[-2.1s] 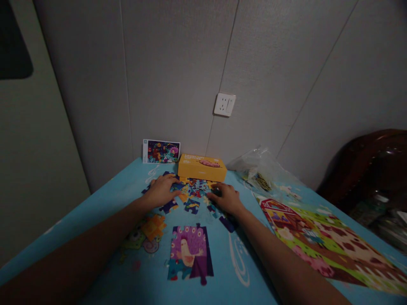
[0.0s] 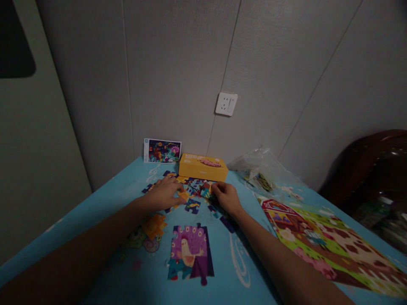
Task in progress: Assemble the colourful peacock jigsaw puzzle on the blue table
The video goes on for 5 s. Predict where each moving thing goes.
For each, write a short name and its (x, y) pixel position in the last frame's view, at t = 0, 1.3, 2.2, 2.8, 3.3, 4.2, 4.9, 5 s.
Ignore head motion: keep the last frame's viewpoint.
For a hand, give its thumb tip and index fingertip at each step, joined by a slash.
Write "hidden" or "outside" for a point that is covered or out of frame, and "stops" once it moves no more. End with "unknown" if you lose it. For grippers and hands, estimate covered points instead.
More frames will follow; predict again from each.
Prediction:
assembled purple peacock puzzle section: (190, 252) (190, 252) (190, 252) (190, 252) (190, 252) (194, 238) stops
left hand: (185, 202)/(183, 193) (184, 189)/(186, 182) (179, 180)/(182, 179) (182, 185)/(179, 183) (185, 182)/(182, 187) (189, 258)/(209, 229) stops
right hand: (213, 187)/(212, 193) (211, 186)/(210, 194) (211, 187)/(210, 195) (211, 188)/(209, 196) (209, 188)/(208, 190) (207, 268)/(218, 268) (202, 260)/(224, 269) (201, 261)/(225, 269)

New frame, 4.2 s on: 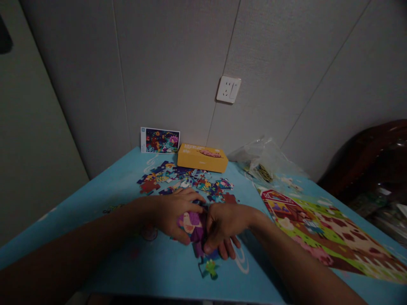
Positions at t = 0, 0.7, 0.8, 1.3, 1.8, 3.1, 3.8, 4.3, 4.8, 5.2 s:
puzzle piece with green figure: (209, 267) (204, 270) (204, 270) (201, 266) (202, 269) stops
left hand: (187, 246)/(208, 218) (187, 247)/(207, 218) (188, 247)/(206, 218) (189, 247)/(207, 216) (188, 246)/(208, 216) (192, 206)/(192, 198) (188, 190)/(185, 186) (176, 179)/(175, 171) (179, 185)/(167, 175) (185, 181)/(184, 175)
right hand: (206, 256)/(217, 256) (200, 248)/(223, 257) (199, 249)/(224, 256) (201, 244)/(227, 262) (206, 247)/(229, 263) (195, 217)/(200, 227) (200, 211)/(200, 212) (199, 210)/(200, 212) stops

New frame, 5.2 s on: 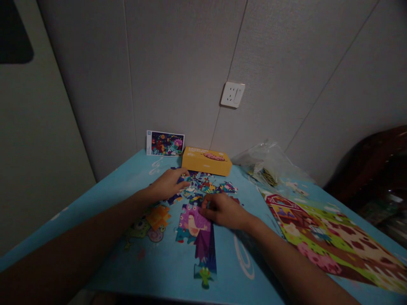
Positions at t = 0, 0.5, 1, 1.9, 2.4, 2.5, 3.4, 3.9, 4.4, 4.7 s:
dark blue puzzle piece: (188, 176) (194, 185) (193, 180) (198, 192) (199, 197) (199, 197) (197, 194) (193, 181) (182, 179) hidden
dark multicoloured puzzle piece: hidden hidden (204, 191) hidden hidden hidden (208, 190) (203, 193) (212, 187) (209, 188)
left hand: (189, 184)/(189, 178) (202, 195)/(201, 188) (196, 176)/(191, 176) (200, 193)/(192, 193) (199, 198)/(193, 198) (200, 199)/(193, 199) (197, 186)/(187, 194) (191, 177)/(186, 185) (178, 178)/(179, 171) (186, 188)/(186, 180)
right hand: (202, 211)/(204, 213) (201, 198)/(207, 206) (207, 189)/(211, 200) (202, 197)/(207, 207) (201, 206)/(207, 213) (201, 207)/(206, 214) (205, 194)/(212, 204) (206, 192)/(209, 203) (216, 184)/(218, 193) (214, 187)/(214, 192)

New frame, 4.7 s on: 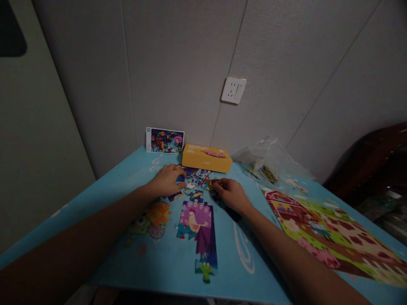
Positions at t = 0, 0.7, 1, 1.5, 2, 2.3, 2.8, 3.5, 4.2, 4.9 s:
dark multicoloured puzzle piece: (209, 185) (208, 185) (202, 195) (201, 196) hidden hidden hidden hidden hidden hidden
yellow puzzle piece: hidden hidden hidden hidden hidden (205, 187) (212, 180) (207, 182) hidden hidden
left hand: (186, 184)/(186, 177) (187, 184)/(186, 184) (186, 185)/(186, 184) (187, 185)/(188, 184) (196, 196)/(199, 183) (194, 191)/(200, 182) (196, 187)/(194, 180) (195, 185)/(192, 178) (196, 180)/(198, 177) (194, 179)/(201, 177)
right hand: (214, 184)/(214, 189) (212, 189)/(212, 196) (207, 198)/(207, 204) (205, 202)/(202, 198) (202, 195)/(202, 183) (204, 192)/(204, 183) (217, 175)/(214, 178) (212, 183)/(211, 181) (202, 190)/(203, 184) (208, 181)/(207, 189)

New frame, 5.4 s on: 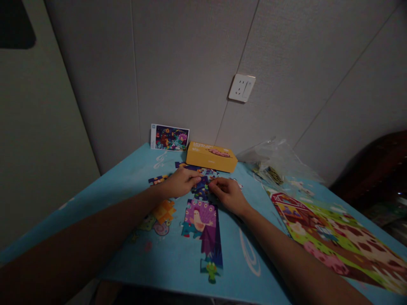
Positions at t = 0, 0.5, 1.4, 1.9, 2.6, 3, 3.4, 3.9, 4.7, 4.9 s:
assembled purple peacock puzzle section: (201, 223) (201, 223) (201, 227) (199, 231) stops
indigo puzzle piece: (203, 186) (202, 189) (209, 191) (210, 193) (210, 195) (210, 183) (208, 195) (208, 195) (206, 191) (203, 190)
left hand: (200, 179)/(203, 183) (202, 180)/(208, 179) (198, 203)/(200, 191) (198, 206)/(200, 191) (198, 204)/(201, 192) (198, 203)/(200, 192) (199, 198)/(200, 192) (202, 204)/(203, 193) (201, 207)/(201, 192) (203, 183)/(202, 185)
right hand: (209, 185)/(211, 193) (207, 187)/(207, 188) (214, 190)/(211, 185) (214, 190)/(208, 188) (214, 190)/(208, 190) (215, 185)/(216, 180) (212, 194)/(211, 190) (212, 190)/(212, 191) (211, 187)/(210, 182) (208, 190)/(209, 184)

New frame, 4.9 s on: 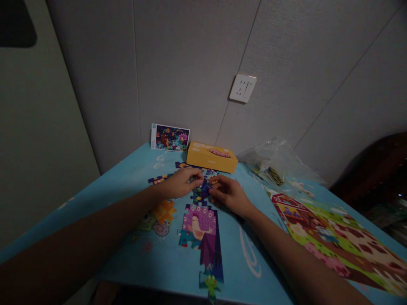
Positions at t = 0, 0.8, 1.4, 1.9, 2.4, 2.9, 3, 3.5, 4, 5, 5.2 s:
indigo puzzle piece: (203, 190) (200, 193) (205, 181) (205, 181) (195, 175) hidden hidden hidden hidden hidden hidden
left hand: (203, 183)/(202, 185) (205, 184)/(207, 181) (203, 177)/(202, 179) (203, 177)/(198, 182) (194, 172)/(195, 166) (195, 188)/(199, 178) (195, 188)/(199, 178) (203, 186)/(208, 171) (202, 179)/(204, 183) (206, 197)/(208, 181) (205, 198)/(208, 181)
right hand: (208, 190)/(209, 184) (207, 192)/(207, 195) (210, 186)/(212, 198) (209, 188)/(212, 201) (214, 184)/(215, 189) (218, 186)/(217, 177) (218, 186)/(217, 179) (217, 178)/(218, 172) (210, 183)/(208, 179) (210, 183)/(211, 187) (209, 184)/(211, 188)

